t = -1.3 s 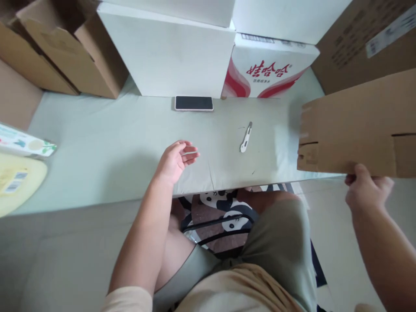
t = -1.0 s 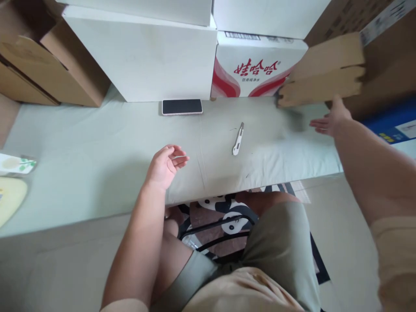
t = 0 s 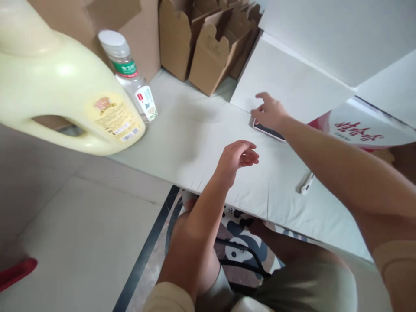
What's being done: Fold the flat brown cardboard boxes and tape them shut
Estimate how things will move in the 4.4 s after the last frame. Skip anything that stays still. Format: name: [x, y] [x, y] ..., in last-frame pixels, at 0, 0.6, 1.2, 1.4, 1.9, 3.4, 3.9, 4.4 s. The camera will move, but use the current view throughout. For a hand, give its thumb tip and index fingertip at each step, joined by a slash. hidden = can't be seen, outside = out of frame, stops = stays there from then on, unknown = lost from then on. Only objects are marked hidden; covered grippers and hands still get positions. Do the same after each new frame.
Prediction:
small taped brown cardboard box: [219, 52] [224, 63] [308, 165] [303, 160] [295, 155] [283, 132] [288, 163] [292, 167]
left hand: [250, 142]/[252, 149] [232, 137]/[235, 143] [290, 164]/[277, 143] [297, 161]/[286, 146] [284, 145]/[274, 131] [261, 134]/[264, 132] [272, 156]/[267, 158] [294, 166]/[298, 156]
right hand: [254, 115]/[254, 99] [236, 80]/[235, 78] [369, 198]/[326, 175] [362, 195]/[312, 170] [334, 179]/[362, 161] [323, 199]/[336, 168] [333, 195]/[319, 168] [316, 201]/[305, 173]

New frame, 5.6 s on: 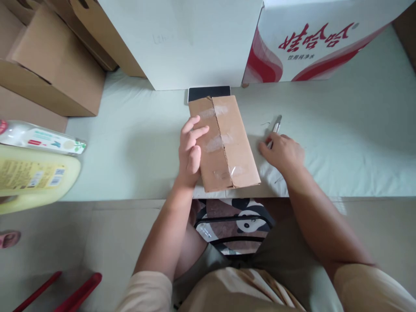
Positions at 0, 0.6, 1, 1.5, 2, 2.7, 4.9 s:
small taped brown cardboard box: [224, 143] [231, 145] [241, 149] [234, 151] [236, 151] [240, 149] [249, 148]
white utility knife: [275, 133] [305, 126] [304, 128] [264, 146] [260, 149] [288, 175] [343, 232]
left hand: [195, 150]/[208, 130] [208, 154]/[217, 133] [225, 159]/[230, 140] [228, 161]/[233, 141] stops
right hand: [261, 143]/[265, 144] [310, 131]/[301, 119] [319, 148]/[310, 137] [254, 149]/[248, 134] [253, 148]/[242, 139] [269, 174]/[272, 182] [349, 242]/[353, 264]

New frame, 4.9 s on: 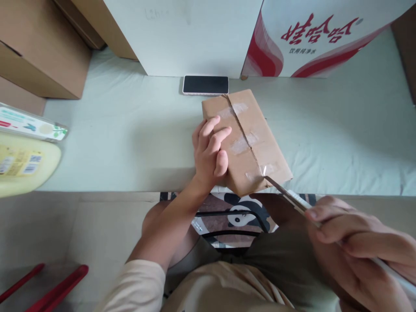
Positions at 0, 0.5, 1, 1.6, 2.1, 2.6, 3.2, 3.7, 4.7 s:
small taped brown cardboard box: [244, 141] [244, 141] [244, 142] [244, 142] [245, 142] [245, 142] [240, 142] [227, 128] [234, 117]
white utility knife: [332, 228] [335, 232] [333, 245] [298, 236] [303, 244] [364, 214] [293, 136] [289, 136] [289, 136]
left hand: [222, 155]/[229, 131] [221, 154]/[229, 130] [218, 156]/[227, 130] [223, 155]/[229, 130] [224, 155]/[231, 130] [221, 157]/[229, 131] [210, 155]/[219, 130] [170, 126]/[198, 122] [186, 127]/[190, 115]
right hand: [336, 237]/[338, 259] [337, 265]/[342, 268] [344, 258]/[335, 273] [287, 237]/[283, 249] [308, 263]/[297, 268] [334, 238]/[381, 257] [260, 150]/[262, 140] [254, 161]/[250, 150] unknown

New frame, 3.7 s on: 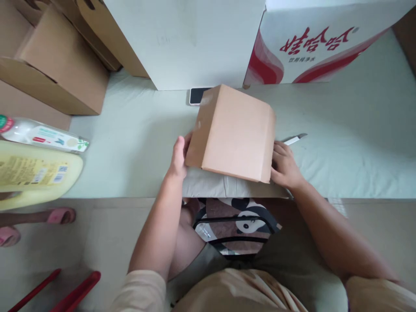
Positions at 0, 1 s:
small taped brown cardboard box: [233, 134] [239, 124]
left hand: [180, 136]/[205, 130] [194, 136]/[197, 124]

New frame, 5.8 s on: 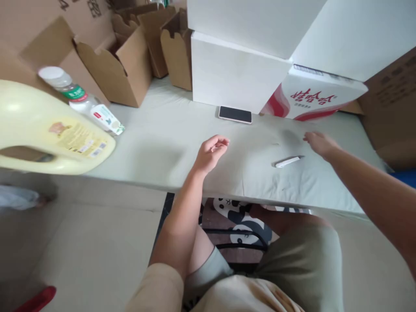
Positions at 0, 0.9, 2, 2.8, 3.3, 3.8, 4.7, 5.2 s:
small taped brown cardboard box: [119, 69] [81, 78] [268, 144] [274, 139] [252, 134] [266, 117] [269, 133] [269, 135]
left hand: [225, 147]/[227, 145] [194, 134]/[196, 136] [235, 128]/[240, 123] [236, 129]/[235, 121] [209, 123]/[215, 117] unknown
right hand: [296, 130]/[293, 138] [107, 97]/[115, 84] [292, 141]/[295, 135] [288, 154]/[277, 152] [281, 157]/[266, 151] [272, 162]/[284, 135] [271, 158]/[259, 148] [281, 159]/[281, 156]

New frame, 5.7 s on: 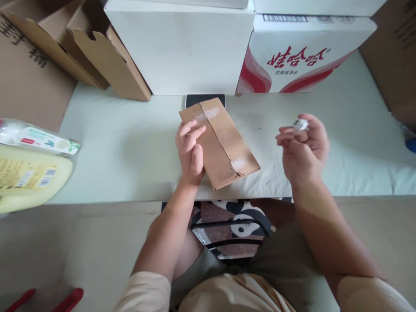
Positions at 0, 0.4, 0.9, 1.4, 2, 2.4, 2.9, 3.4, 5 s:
small taped brown cardboard box: [220, 143] [235, 152] [233, 151] [235, 152] [236, 151] [237, 151] [237, 149] [238, 151] [241, 150]
white utility knife: [300, 127] [283, 140] [254, 145] [261, 141] [263, 146] [282, 154] [293, 175] [302, 189] [330, 215]
left hand: [197, 145]/[205, 128] [224, 160]/[225, 140] stops
right hand: [293, 134]/[291, 122] [282, 152]/[274, 142] [243, 152]/[235, 141] [253, 140]/[242, 133] [255, 143]/[242, 142] [271, 146]/[258, 150] [280, 162]/[268, 171] [295, 176]/[281, 186] [319, 202]/[311, 214]

